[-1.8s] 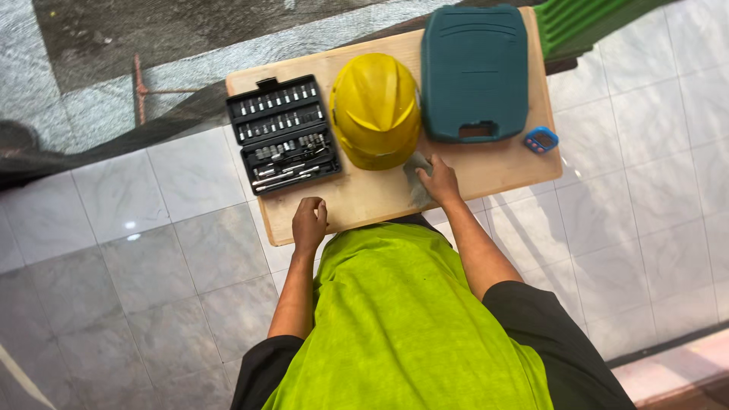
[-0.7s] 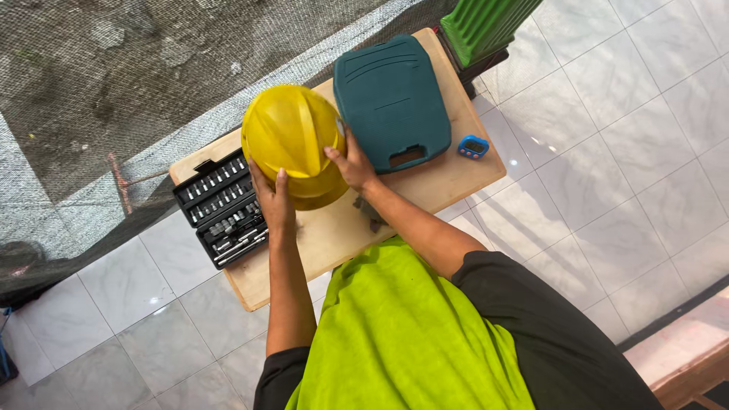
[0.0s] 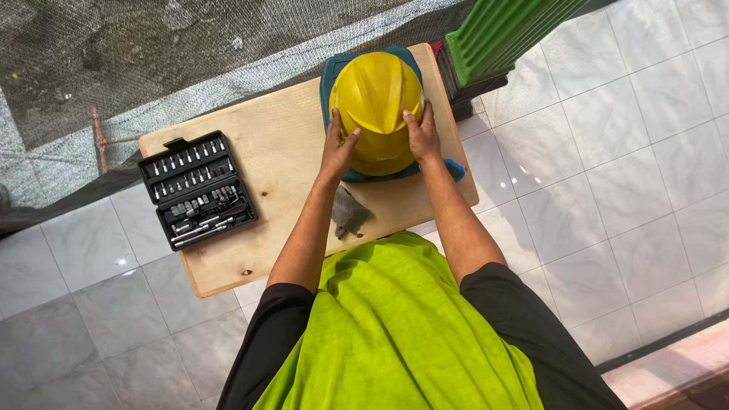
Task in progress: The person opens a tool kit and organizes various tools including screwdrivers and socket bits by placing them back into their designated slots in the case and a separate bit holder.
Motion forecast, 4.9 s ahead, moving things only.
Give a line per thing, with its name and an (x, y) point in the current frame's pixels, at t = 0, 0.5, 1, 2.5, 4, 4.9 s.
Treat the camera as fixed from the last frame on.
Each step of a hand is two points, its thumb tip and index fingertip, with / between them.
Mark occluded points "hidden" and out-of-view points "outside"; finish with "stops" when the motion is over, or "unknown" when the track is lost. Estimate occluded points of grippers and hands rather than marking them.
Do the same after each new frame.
yellow hard hat: (377, 112) (391, 118) (391, 118) (391, 118) (264, 145) (223, 179)
black socket bit set case: (198, 190) (198, 190) (198, 190) (189, 174) (220, 171) (220, 171)
crumpled gray rag: (350, 213) (350, 213) (342, 221) (307, 222) stops
left hand: (358, 131)/(336, 109) (306, 191)/(302, 183) (228, 218)/(225, 212) (179, 219)/(172, 212) (225, 184)/(196, 159) (156, 204)/(158, 193)
right hand: (405, 112)/(427, 98) (416, 166)/(422, 158) (322, 224)/(326, 204) (283, 191)/(295, 190) (285, 135)/(291, 123) (218, 163)/(234, 161)

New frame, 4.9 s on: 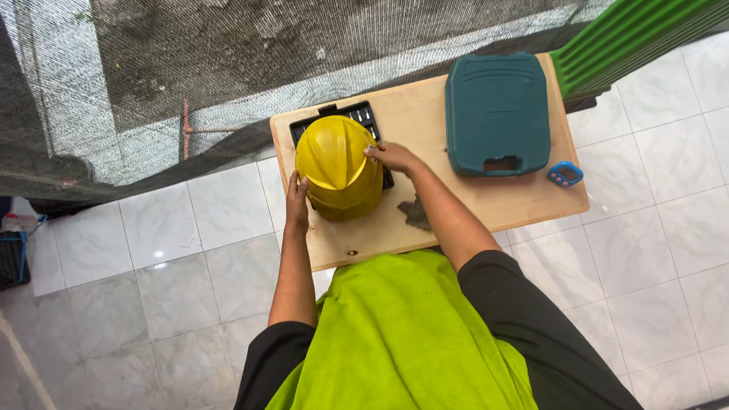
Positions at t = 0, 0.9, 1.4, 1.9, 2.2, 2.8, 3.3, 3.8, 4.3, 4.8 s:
teal tool kit case: (497, 115) (497, 115) (497, 115) (503, 119) (495, 120) (495, 120) (496, 120) (488, 129) (474, 158) (469, 153)
left hand: (305, 178)/(297, 170) (354, 167)/(341, 153) (421, 179)/(414, 166) (485, 196)/(473, 169) (488, 194)/(470, 169) (492, 211)/(489, 178) (486, 212)/(490, 180) (470, 205)/(473, 184) (477, 214)/(472, 174) (468, 217)/(467, 178)
right hand: (367, 144)/(370, 146) (407, 153)/(416, 132) (452, 177)/(459, 163) (530, 189)/(551, 178) (533, 180)/(535, 175) (523, 165)/(538, 175) (520, 167)/(533, 176) (506, 177)/(509, 173) (510, 203)/(509, 194) (518, 189)/(519, 194)

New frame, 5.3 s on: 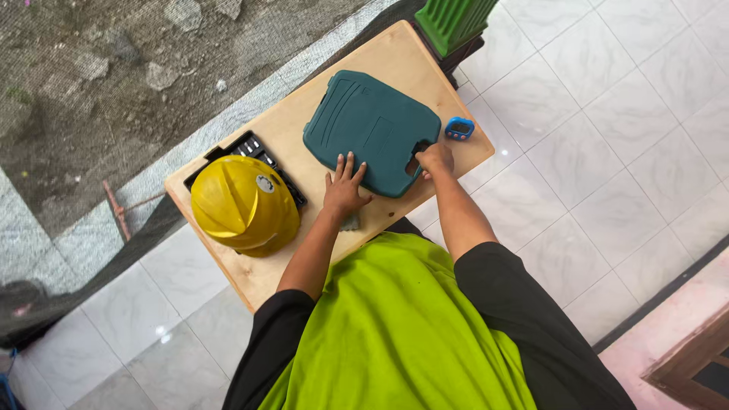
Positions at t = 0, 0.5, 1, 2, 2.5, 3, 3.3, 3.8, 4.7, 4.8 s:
teal tool kit case: (371, 132) (367, 131) (369, 130) (361, 146) (362, 158) (364, 154) (376, 151) (364, 130) (379, 127) (379, 125)
left hand: (373, 200)/(364, 163) (369, 200)/(358, 161) (409, 192)/(413, 158) (349, 173)/(314, 153) (347, 178)/(310, 152) (348, 176)/(312, 148) (355, 177)/(319, 149) (363, 175)/(328, 163) (379, 160)/(331, 158) (379, 160)/(332, 160)
right hand: (419, 157)/(422, 164) (417, 160)/(418, 167) (434, 157)/(434, 153) (365, 131)/(365, 124) (320, 119)/(320, 115) (316, 117)/(321, 111) (324, 111)/(330, 90) (388, 124)/(402, 87) (413, 120)/(416, 118) (418, 118)/(412, 119)

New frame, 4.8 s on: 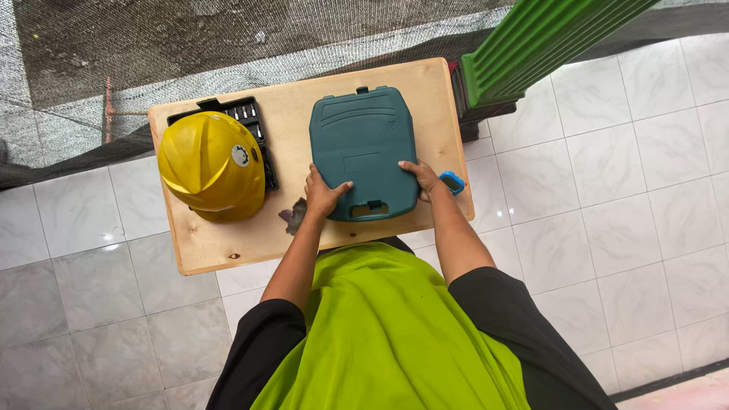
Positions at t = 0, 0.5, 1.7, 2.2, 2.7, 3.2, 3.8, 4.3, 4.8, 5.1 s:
teal tool kit case: (363, 154) (363, 153) (332, 145) (337, 144) (346, 141) (347, 138) (347, 136) (346, 135) (346, 127) (346, 127)
left hand: (351, 185)/(308, 165) (353, 184)/(308, 164) (280, 145)/(307, 141) (307, 151)/(294, 154) (326, 158)/(297, 146) (359, 197)/(343, 153) (358, 196)/(350, 155) (364, 186)/(340, 147) (355, 174)/(333, 135) (356, 172)/(333, 134)
right hand: (401, 164)/(401, 160) (411, 162)/(392, 166) (308, 196)/(336, 148) (343, 199)/(354, 153) (360, 197)/(365, 151) (374, 193)/(368, 142) (379, 191)/(376, 143) (377, 188)/(382, 139) (396, 164)/(409, 125) (417, 155)/(421, 139)

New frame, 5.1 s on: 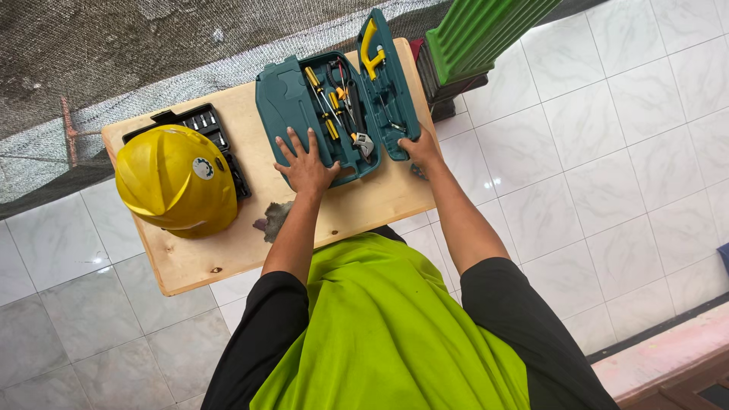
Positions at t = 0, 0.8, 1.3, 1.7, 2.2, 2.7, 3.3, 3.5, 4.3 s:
left hand: (339, 166)/(310, 130) (335, 158)/(296, 127) (316, 155)/(274, 126) (261, 161)/(244, 138) (236, 170)/(235, 151) (226, 166)/(235, 156) (231, 165)/(246, 164) (235, 163)/(244, 172) (256, 185)/(247, 188)
right hand: (399, 141)/(401, 124) (416, 134)/(428, 118) (391, 128)/(404, 108) (304, 160)/(303, 135) (310, 189)/(295, 151) (316, 186)/(300, 149) (324, 187)/(310, 149) stops

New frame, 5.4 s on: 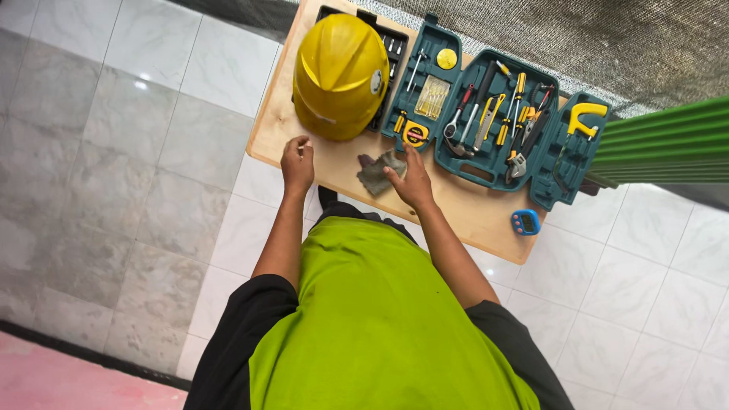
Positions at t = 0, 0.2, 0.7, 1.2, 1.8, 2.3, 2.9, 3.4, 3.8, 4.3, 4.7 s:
yellow hard hat: (341, 76) (341, 76) (354, 78) (363, 72) (531, 108) (518, 140) (511, 136) stops
left hand: (309, 143)/(308, 139) (297, 111)/(288, 102) (321, 77)/(315, 62) (340, 70)/(322, 52) (510, 107)/(487, 74) (504, 138)/(481, 112) (310, 103)/(305, 103) (304, 102)/(305, 102) (304, 102)/(303, 104) (297, 86)/(294, 90) (293, 87)/(294, 82)
right hand: (386, 170)/(406, 142) (368, 140)/(393, 120) (350, 106)/(401, 95) (370, 104)/(415, 89) (546, 135)/(583, 127) (535, 157)/(569, 150) (443, 129)/(469, 114) (363, 147)/(375, 123) (373, 135)/(375, 126) (359, 123)/(359, 121) (380, 123)/(399, 118)

